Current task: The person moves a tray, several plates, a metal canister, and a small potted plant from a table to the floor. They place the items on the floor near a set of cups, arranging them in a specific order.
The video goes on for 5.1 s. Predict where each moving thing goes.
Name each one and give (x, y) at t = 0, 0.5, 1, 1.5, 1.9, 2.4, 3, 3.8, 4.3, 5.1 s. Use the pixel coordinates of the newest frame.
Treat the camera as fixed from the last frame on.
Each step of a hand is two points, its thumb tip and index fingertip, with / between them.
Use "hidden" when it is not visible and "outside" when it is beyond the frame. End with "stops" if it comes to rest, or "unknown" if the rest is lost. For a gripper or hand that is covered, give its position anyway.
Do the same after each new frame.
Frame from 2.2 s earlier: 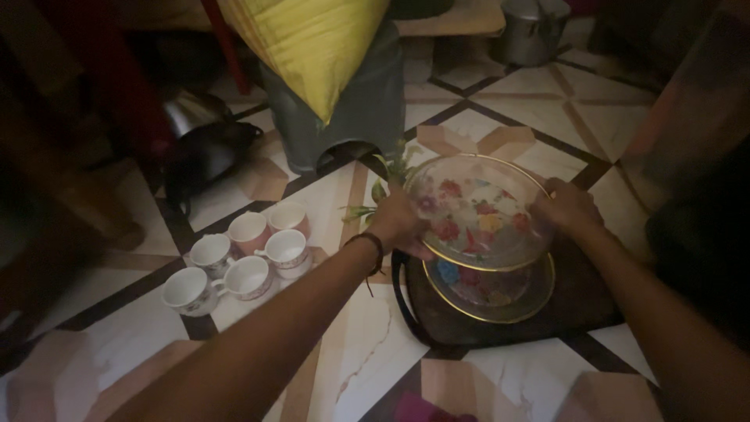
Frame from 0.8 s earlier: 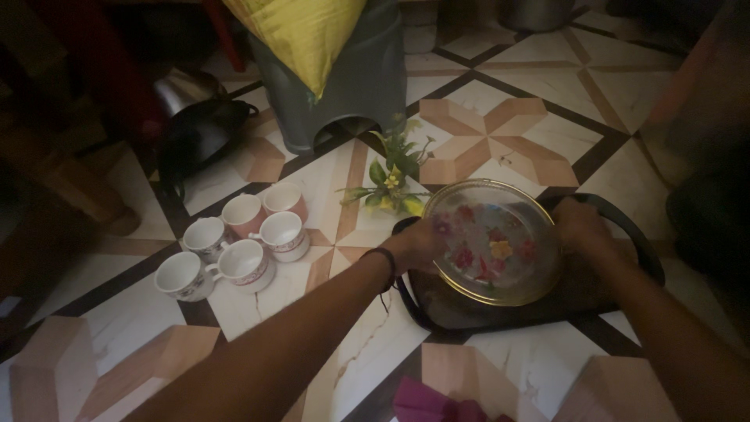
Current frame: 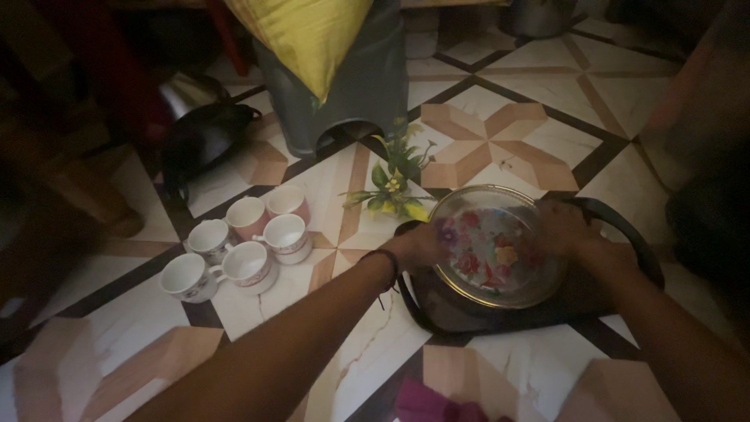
left hand: (455, 256)/(458, 231) (434, 211)/(416, 160) (400, 169)/(374, 109) (330, 133)/(289, 62) (280, 112)/(218, 31) (177, 87)/outside outside outside unknown
right hand: (521, 240)/(526, 213) (515, 200)/(542, 157) (501, 157)/(533, 108) (454, 108)/(490, 59) (409, 74)/(451, 10) (310, 49)/outside (162, 2)/outside outside outside outside

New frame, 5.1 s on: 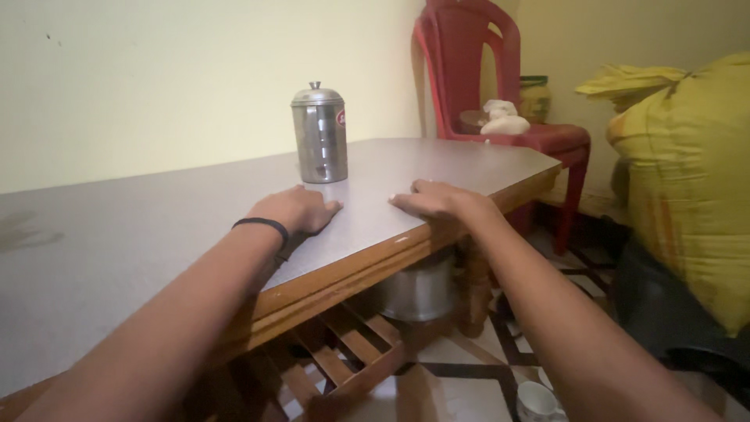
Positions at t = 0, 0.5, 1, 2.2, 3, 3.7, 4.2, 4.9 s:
steel lidded jug with red label: (320, 135) (320, 135) (319, 134) (328, 138) (340, 142) (341, 141) (350, 144) (416, 141)
left hand: (337, 200)/(317, 210) (340, 200)/(302, 172) (334, 182)/(283, 150) (327, 172)/(300, 147) (314, 164)/(313, 154) (312, 167)/(302, 147) (321, 168)/(310, 149) (382, 165)/(370, 146)
right hand: (394, 201)/(418, 196) (373, 197)/(403, 198) (360, 199)/(390, 190) (329, 189)/(367, 136) (325, 169)/(372, 113) (328, 171)/(362, 129) (335, 174)/(376, 134) (396, 171)/(439, 121)

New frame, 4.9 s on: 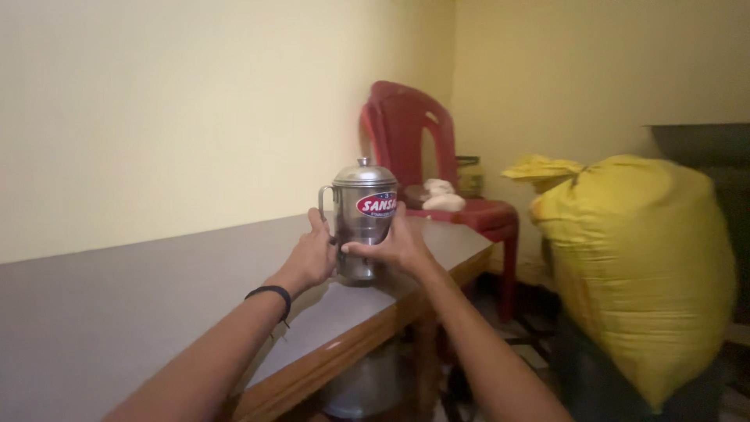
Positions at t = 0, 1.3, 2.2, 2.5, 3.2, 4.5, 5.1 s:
steel lidded jug with red label: (364, 223) (657, 316) outside outside outside outside outside
left hand: (332, 243)/(320, 223) (559, 321)/(542, 282) outside/(582, 363) outside/(598, 400) outside/(594, 420) outside outside
right hand: (345, 251)/(387, 200) (598, 338)/(642, 290) outside/(674, 395) outside/(660, 413) outside/(656, 419) outside outside

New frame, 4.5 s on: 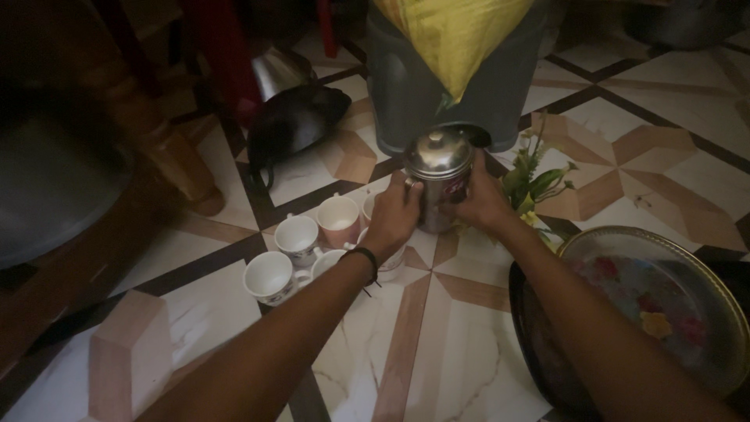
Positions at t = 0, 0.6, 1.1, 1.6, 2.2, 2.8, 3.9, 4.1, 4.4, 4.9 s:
steel lidded jug with red label: (439, 179) (442, 180) (444, 180) (447, 182) (448, 181) (456, 207) stops
left hand: (419, 183)/(410, 180) (422, 186)/(413, 184) (423, 189)/(416, 186) (425, 188)/(417, 185) (426, 179)/(414, 176) (419, 162)/(399, 153) (383, 72)/(358, 44) (363, 36)/(334, 4) outside outside
right hand: (440, 210)/(467, 146) (442, 209)/(469, 148) (446, 211)/(469, 154) (447, 214)/(477, 149) (455, 207)/(488, 133) (460, 202)/(495, 110) (436, 69)/outside (434, 43)/outside outside outside

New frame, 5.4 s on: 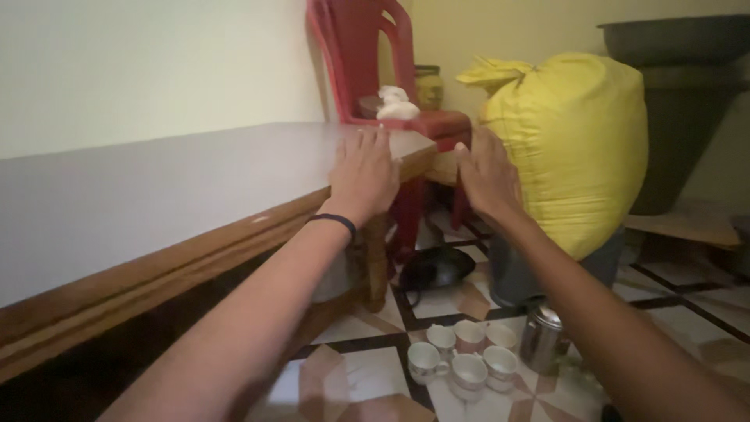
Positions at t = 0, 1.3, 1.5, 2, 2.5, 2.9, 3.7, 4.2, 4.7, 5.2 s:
left hand: (398, 161)/(382, 124) (129, 131)/(85, 98) (86, 131)/(35, 99) outside outside outside outside outside outside outside
right hand: (461, 149)/(478, 126) (249, 98)/(274, 72) (205, 94)/(235, 69) (118, 95)/(152, 71) (6, 101)/(52, 72) outside/(2, 80) outside outside/(16, 94) outside/(16, 93) outside/(13, 95)

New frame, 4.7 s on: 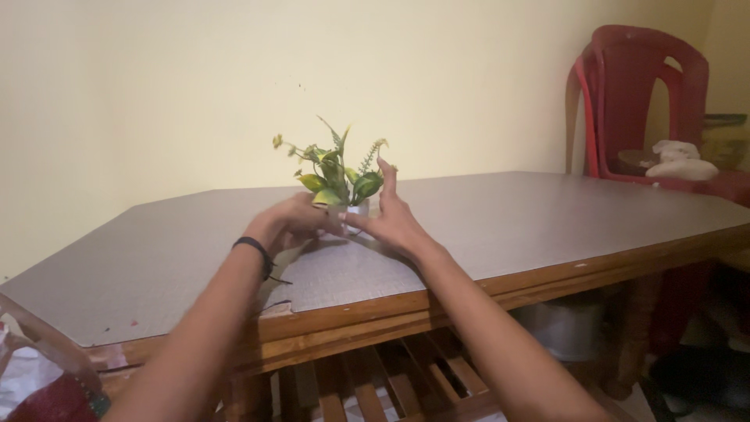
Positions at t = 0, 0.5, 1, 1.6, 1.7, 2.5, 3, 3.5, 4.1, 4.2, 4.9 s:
small plant in white pot: (343, 188) (357, 186) (367, 177) (453, 173) (472, 174) (663, 198) (732, 234) outside outside outside outside
left hand: (336, 235)/(332, 220) (350, 229)/(349, 205) (370, 215)/(369, 197) (448, 213)/(444, 193) (464, 214)/(459, 194) (634, 248)/(621, 224) (711, 281)/(718, 246) outside outside outside outside
right hand: (337, 218)/(383, 154) (349, 218)/(381, 155) (368, 207)/(397, 151) (450, 205)/(481, 143) (471, 204)/(499, 143) (656, 236)/(684, 203) (730, 275)/outside outside outside outside outside

